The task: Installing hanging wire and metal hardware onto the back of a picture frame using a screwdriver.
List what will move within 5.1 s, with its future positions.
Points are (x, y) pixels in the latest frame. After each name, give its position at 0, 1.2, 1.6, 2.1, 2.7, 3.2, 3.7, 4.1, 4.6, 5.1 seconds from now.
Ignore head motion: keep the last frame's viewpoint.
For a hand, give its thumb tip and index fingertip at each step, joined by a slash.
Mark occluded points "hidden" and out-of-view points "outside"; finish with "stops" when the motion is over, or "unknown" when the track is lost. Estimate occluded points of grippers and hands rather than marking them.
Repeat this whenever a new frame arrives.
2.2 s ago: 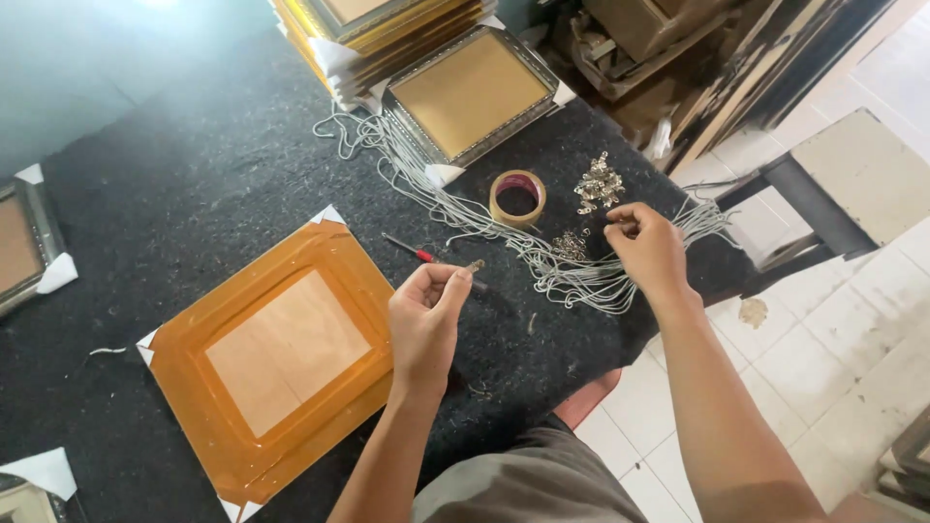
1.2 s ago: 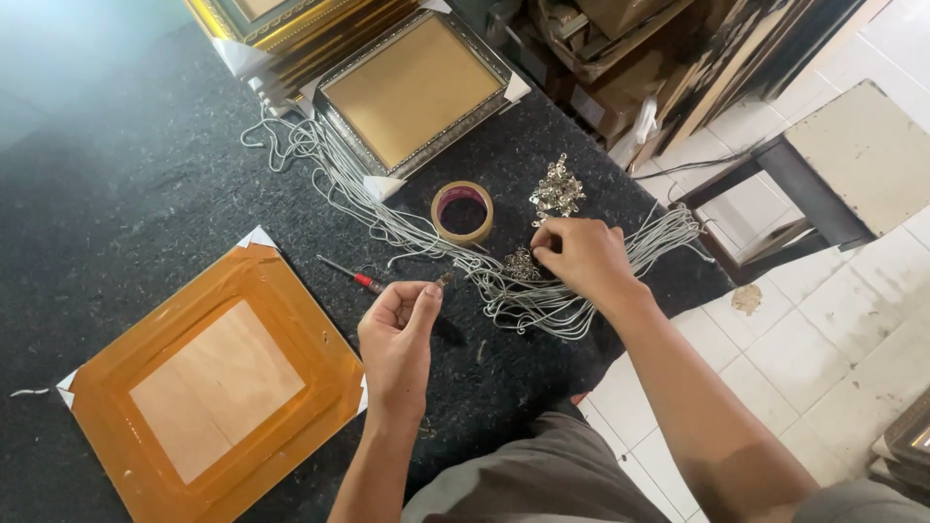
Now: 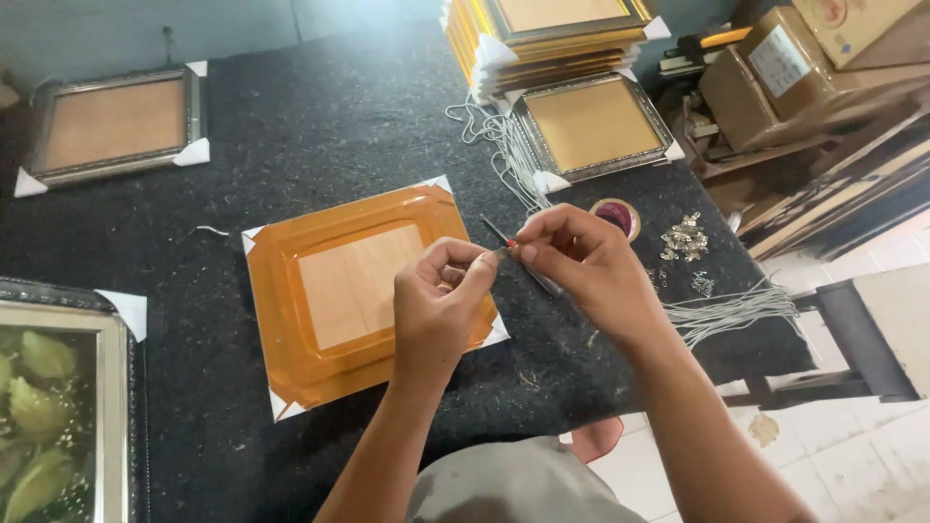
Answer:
small metal hanger plate: (500, 254) (508, 254) (505, 251) (512, 247) (513, 252) (508, 251) (518, 245) (507, 252) (510, 251) (521, 254)
left hand: (489, 258)/(497, 259) (495, 249)/(510, 251) (483, 253)/(495, 256) (504, 255)/(505, 246) (511, 255)/(504, 248) (495, 245)/(505, 253) (497, 257)/(511, 247) (497, 247)/(505, 247) (492, 253)/(507, 241) (502, 258)/(517, 246)
right hand: (516, 255)/(515, 238) (507, 274)/(514, 227) (515, 256)/(502, 244) (524, 253)/(521, 248) (518, 252)/(519, 247) (516, 256)/(513, 251) (529, 245)/(528, 262) (518, 248)/(514, 259) (525, 256)/(519, 281) (528, 253)/(535, 282)

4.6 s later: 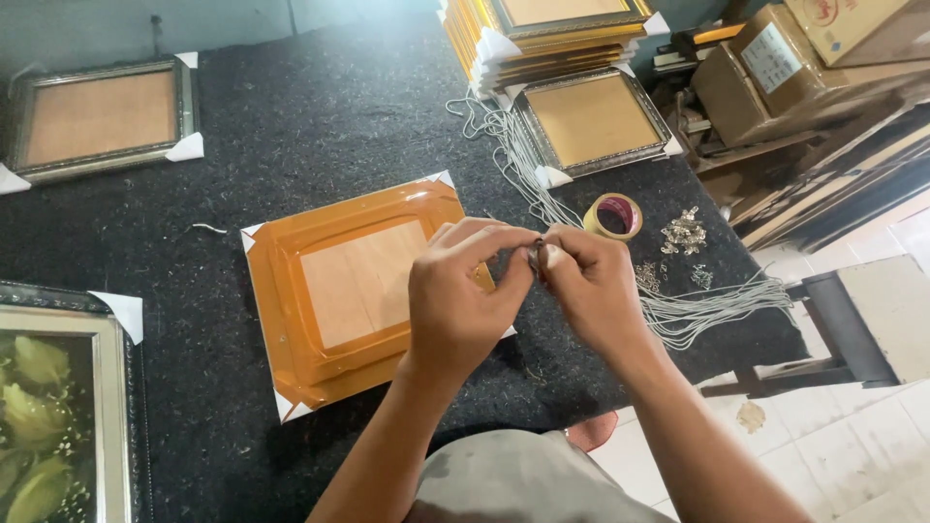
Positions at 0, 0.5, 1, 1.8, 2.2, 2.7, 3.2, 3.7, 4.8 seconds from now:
small metal hanger plate: (536, 248) (547, 251) (542, 257) (516, 242) (500, 244) (526, 257) (558, 260) (617, 256) (690, 256)
left hand: (523, 251)/(538, 239) (533, 256)/(548, 243) (529, 263)/(539, 263) (511, 243)/(517, 240) (493, 241)/(497, 235) (531, 262)/(529, 249) (562, 261)/(558, 245) (610, 267)/(618, 252) (687, 263)/(689, 254)
right hand: (547, 253)/(541, 278) (551, 250)/(558, 279) (550, 258)/(559, 288) (518, 247)/(522, 284) (530, 243)/(518, 239) (532, 262)/(528, 261) (568, 257)/(561, 272) (630, 241)/(616, 253) (734, 252)/(723, 249)

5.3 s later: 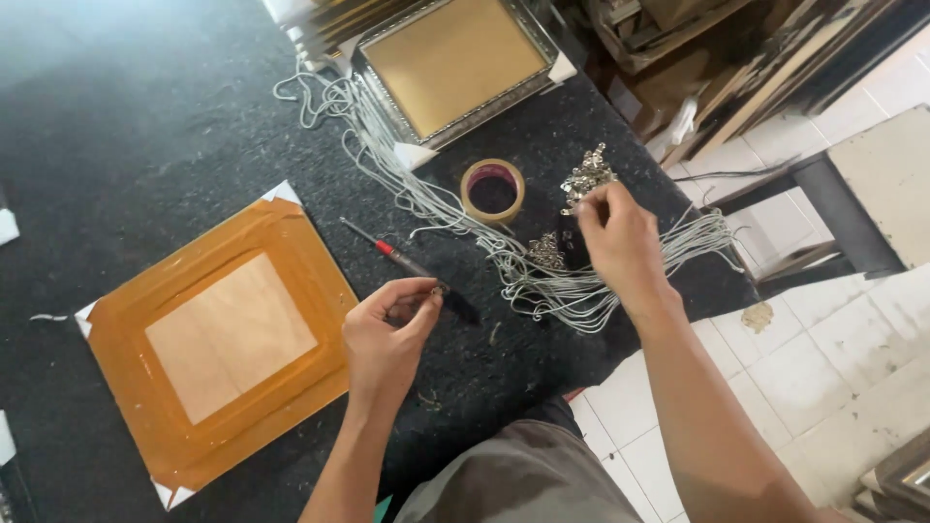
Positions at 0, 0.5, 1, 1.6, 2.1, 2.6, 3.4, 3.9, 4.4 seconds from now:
small metal hanger plate: (439, 289) (260, 380) (162, 403) (192, 363) (173, 372) (171, 377) stops
tiny screw: (574, 208) (276, 370) (177, 395) (212, 353) (203, 358) (157, 387) (193, 365) stops
left hand: (439, 299)/(436, 283) (252, 389)/(255, 372) (158, 414)/(158, 391) (184, 387)/(174, 371) (150, 401)/(143, 382) (184, 386)/(190, 361) (151, 411)/(145, 387) (160, 409)/(156, 382) (165, 410)/(156, 388)
right hand: (577, 211)/(583, 209) (285, 376)/(275, 353) (201, 406)/(176, 383) (224, 367)/(217, 344) (208, 367)/(212, 345) (170, 382)/(151, 390) (202, 368)/(204, 353) (194, 370)/(192, 360) (193, 363)/(197, 369)

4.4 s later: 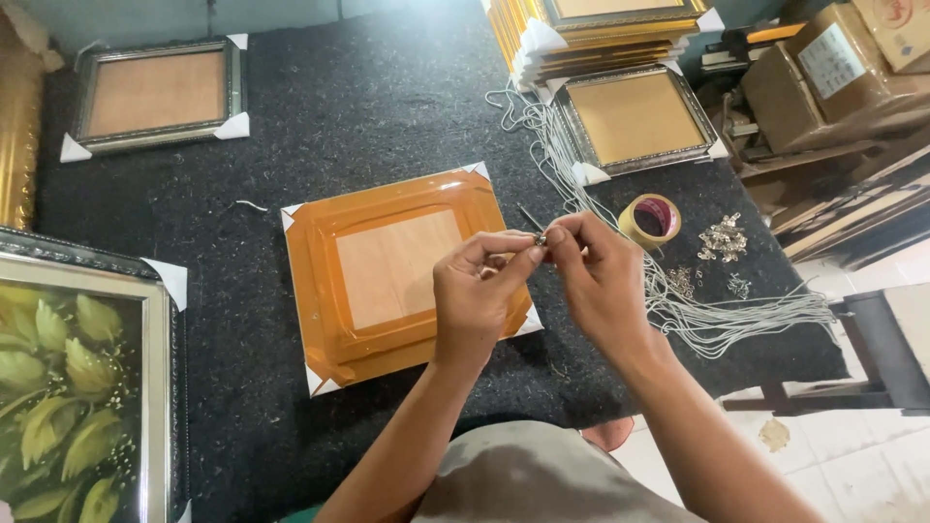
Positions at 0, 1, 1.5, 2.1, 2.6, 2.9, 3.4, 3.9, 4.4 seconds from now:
small metal hanger plate: (541, 240) (525, 241) (507, 255) (473, 276) (491, 266) (501, 264) stops
left hand: (547, 252)/(539, 237) (526, 245)/(522, 234) (503, 259)/(500, 244) (470, 278)/(474, 265) (485, 270)/(492, 257) (500, 275)/(502, 259) (504, 275)/(499, 269) (503, 274)/(503, 264) (497, 275)/(502, 262)
right hand: (556, 232)/(547, 240) (534, 244)/(532, 244) (520, 256)/(512, 251) (518, 292)/(505, 270) (497, 269)/(495, 258) (506, 261)/(500, 258) stops

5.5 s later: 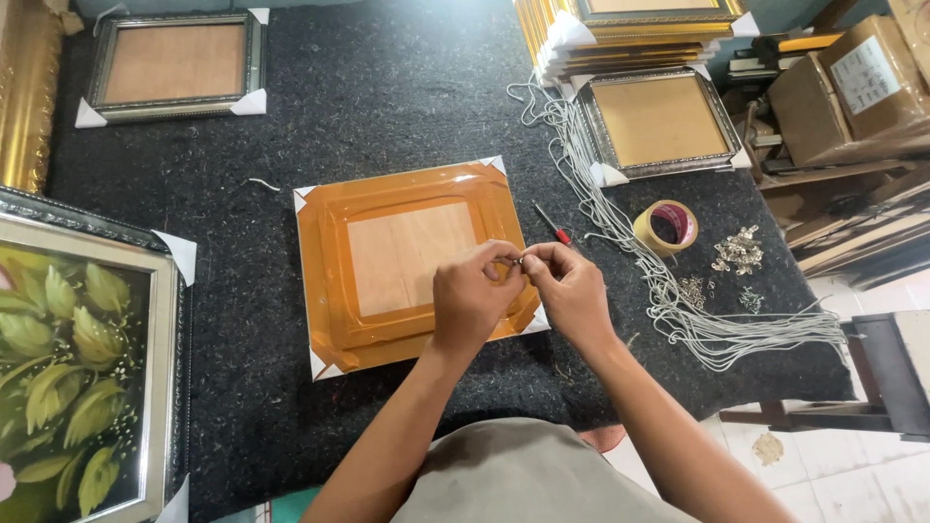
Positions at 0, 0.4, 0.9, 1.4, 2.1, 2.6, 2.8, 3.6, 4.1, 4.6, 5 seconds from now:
red and black screwdriver: (564, 237) (564, 237) (573, 247) (586, 232) (611, 249) (640, 240) (627, 234) (611, 230) (609, 233) (600, 231) (594, 228)
right hand: (527, 260)/(520, 257) (531, 260)/(523, 255) (576, 279)/(586, 250) (600, 254)/(599, 238) (610, 266)/(600, 253) (637, 271)/(636, 249) (614, 259)/(611, 240) (596, 264)/(587, 244) (594, 269)/(581, 249) (585, 259)/(567, 244) (586, 257)/(566, 244)

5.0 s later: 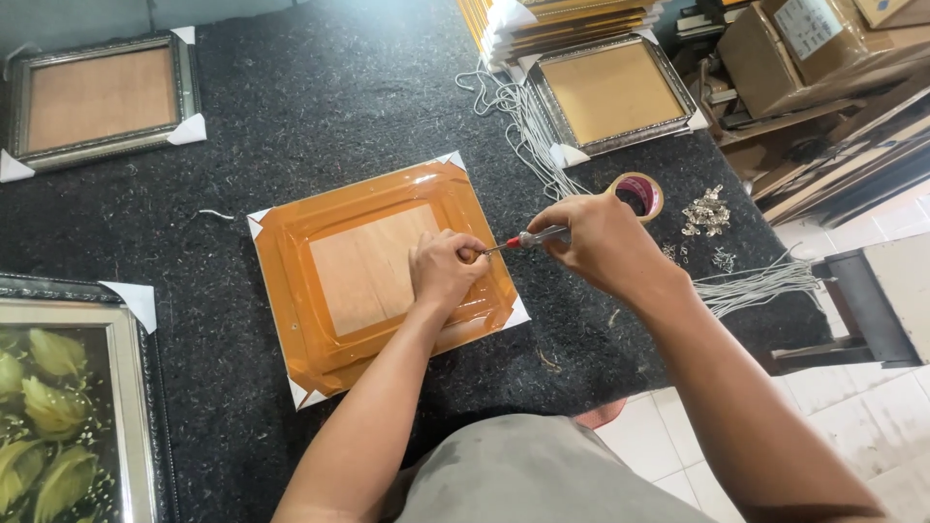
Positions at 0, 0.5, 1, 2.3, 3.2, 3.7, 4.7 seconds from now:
red and black screwdriver: (532, 238) (544, 245) (563, 252) (556, 247) (519, 236) (500, 233) (515, 232)
right hand: (552, 246)/(531, 236) (560, 260)/(546, 240) (577, 266)/(569, 246) (573, 261)/(563, 241) (533, 234)/(513, 232) (515, 221)/(500, 225) (522, 235)/(508, 209)

